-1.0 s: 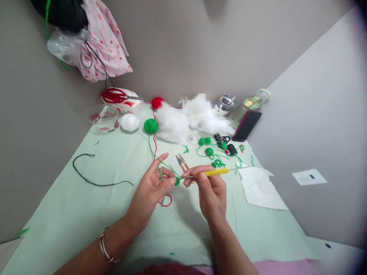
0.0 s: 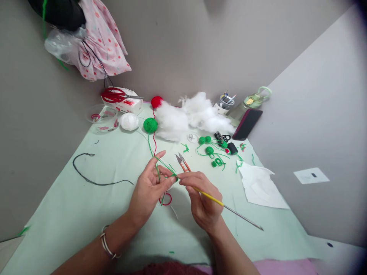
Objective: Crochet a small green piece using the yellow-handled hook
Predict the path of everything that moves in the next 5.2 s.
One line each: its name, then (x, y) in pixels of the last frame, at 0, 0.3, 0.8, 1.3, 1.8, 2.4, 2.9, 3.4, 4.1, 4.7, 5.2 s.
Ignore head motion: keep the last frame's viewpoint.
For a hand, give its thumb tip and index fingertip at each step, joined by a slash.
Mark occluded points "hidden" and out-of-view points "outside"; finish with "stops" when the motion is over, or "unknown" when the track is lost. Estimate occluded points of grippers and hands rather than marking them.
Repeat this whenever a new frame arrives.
yellow-handled crochet hook: (214, 200) (203, 210) (212, 188) (192, 209) (209, 176) (218, 186) (186, 216) (207, 189) (209, 177) (208, 170) (206, 173)
left hand: (178, 175)/(165, 152) (178, 175)/(165, 153) (176, 173)/(176, 161) (179, 173)/(173, 156) (179, 176)/(177, 161) (176, 175)/(175, 160) (178, 175)/(175, 160) (178, 176)/(175, 159) (179, 176)/(176, 161) (180, 174)/(178, 164) (180, 173)/(176, 159)
right hand: (188, 184)/(178, 185) (183, 187)/(173, 183) (192, 181)/(183, 178) (182, 184)/(174, 177) (191, 173)/(183, 173) (196, 180)/(185, 180) (181, 189)/(168, 184) (184, 182)/(176, 177) (192, 174)/(185, 175) (196, 169)/(189, 171) (191, 171)/(185, 172)

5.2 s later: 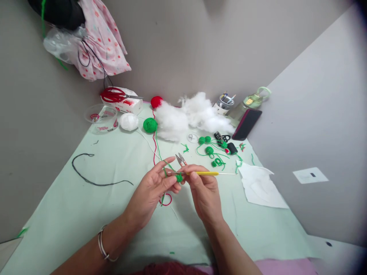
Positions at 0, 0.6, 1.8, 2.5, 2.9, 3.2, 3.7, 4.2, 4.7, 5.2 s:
yellow-handled crochet hook: (206, 173) (217, 184) (210, 176) (207, 169) (218, 174) (215, 201) (206, 179) (205, 178) (210, 169) (194, 212)
left hand: (180, 173)/(176, 159) (176, 172)/(171, 158) (177, 172)/(177, 162) (178, 173)/(179, 165) (177, 172)/(178, 166) (179, 176)/(175, 163) (178, 176)/(177, 161) (179, 174)/(178, 164) (178, 173)/(180, 168) (179, 175)/(177, 162)
right hand: (191, 172)/(185, 172) (196, 179)/(185, 180) (194, 173)/(186, 174) (197, 167)/(189, 170) (201, 173)/(191, 175) (189, 186)/(178, 181) (190, 177)/(180, 177) (192, 174)/(183, 175) (200, 168)/(190, 173) (185, 187)/(173, 182)

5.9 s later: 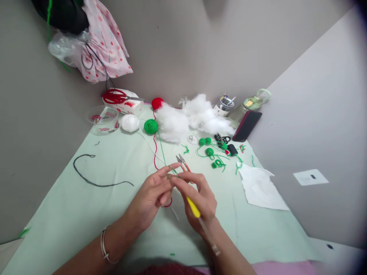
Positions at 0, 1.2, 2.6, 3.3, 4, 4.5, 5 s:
yellow-handled crochet hook: (194, 209) (218, 189) (212, 177) (211, 182) (210, 180) (213, 173) (186, 214)
right hand: (187, 184)/(176, 180) (195, 183)/(185, 181) (196, 175)/(186, 176) (191, 179)/(182, 176) (192, 177)/(184, 177) (203, 172)/(193, 176) (183, 189)/(169, 185)

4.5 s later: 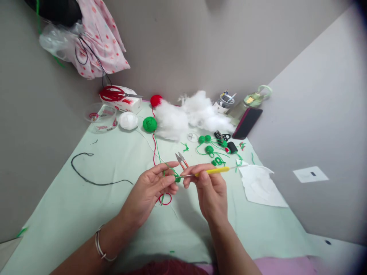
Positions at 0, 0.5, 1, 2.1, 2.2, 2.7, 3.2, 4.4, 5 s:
yellow-handled crochet hook: (213, 171) (185, 212) (208, 190) (215, 204) (214, 206) (218, 178) (219, 176) (220, 177) (212, 176)
small green crochet piece: (177, 178) (175, 177) (179, 181) (175, 179) (176, 178) (173, 177) (171, 174) (174, 176) (174, 178)
left hand: (180, 175)/(179, 165) (178, 174)/(177, 162) (181, 176)/(180, 163) (177, 175)/(175, 163) (177, 175)/(173, 161) (176, 172)/(178, 162) stops
right hand: (203, 170)/(192, 174) (182, 187)/(169, 183) (184, 181)/(176, 176) (191, 188)/(179, 184) (190, 189)/(178, 184) (197, 175)/(188, 176) (196, 175)/(188, 173) (198, 175)/(187, 174) (195, 173)/(185, 173)

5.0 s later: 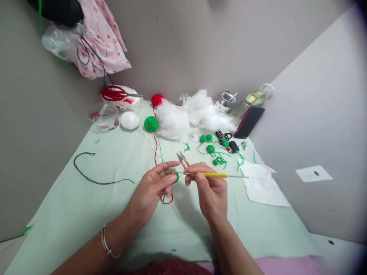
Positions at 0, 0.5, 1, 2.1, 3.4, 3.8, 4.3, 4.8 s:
yellow-handled crochet hook: (213, 175) (213, 168) (229, 175) (239, 208) (214, 232) (227, 188) (229, 182) (220, 189)
small green crochet piece: (175, 177) (180, 178) (184, 184) (177, 187) (182, 186) (183, 185) (181, 185) (185, 190)
left hand: (179, 172)/(179, 164) (181, 175)/(181, 165) (184, 180)/(184, 167) (181, 185)/(183, 170) (185, 187)/(180, 167) (184, 181)/(184, 164) (183, 179)/(185, 167) (188, 185)/(186, 164)
right hand: (196, 172)/(187, 172) (201, 168)/(191, 171) (214, 176)/(200, 179) (203, 192)/(192, 189) (192, 202)/(180, 194) (206, 182)/(195, 184) (208, 179)/(196, 180) (195, 188)/(191, 187)

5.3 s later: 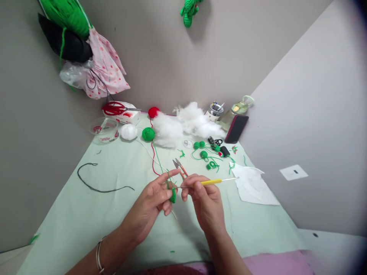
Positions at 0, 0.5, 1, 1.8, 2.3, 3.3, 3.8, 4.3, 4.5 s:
yellow-handled crochet hook: (209, 182) (209, 194) (217, 194) (195, 224) (209, 186) (213, 187) (201, 219) (214, 188) (221, 209)
left hand: (177, 188)/(181, 171) (180, 194)/(179, 175) (177, 194)/(176, 178) (181, 190)/(180, 176) (181, 191)/(180, 176) (178, 193)/(178, 178) (181, 192)/(178, 177) (179, 193)/(177, 176) (176, 192)/(173, 174)
right hand: (195, 181)/(186, 185) (190, 189)/(182, 191) (199, 191)/(187, 197) (185, 195)/(177, 190) (192, 185)/(184, 189) (199, 186)/(188, 193) (185, 196)/(175, 189) (200, 188)/(189, 194) (197, 197)/(185, 201)

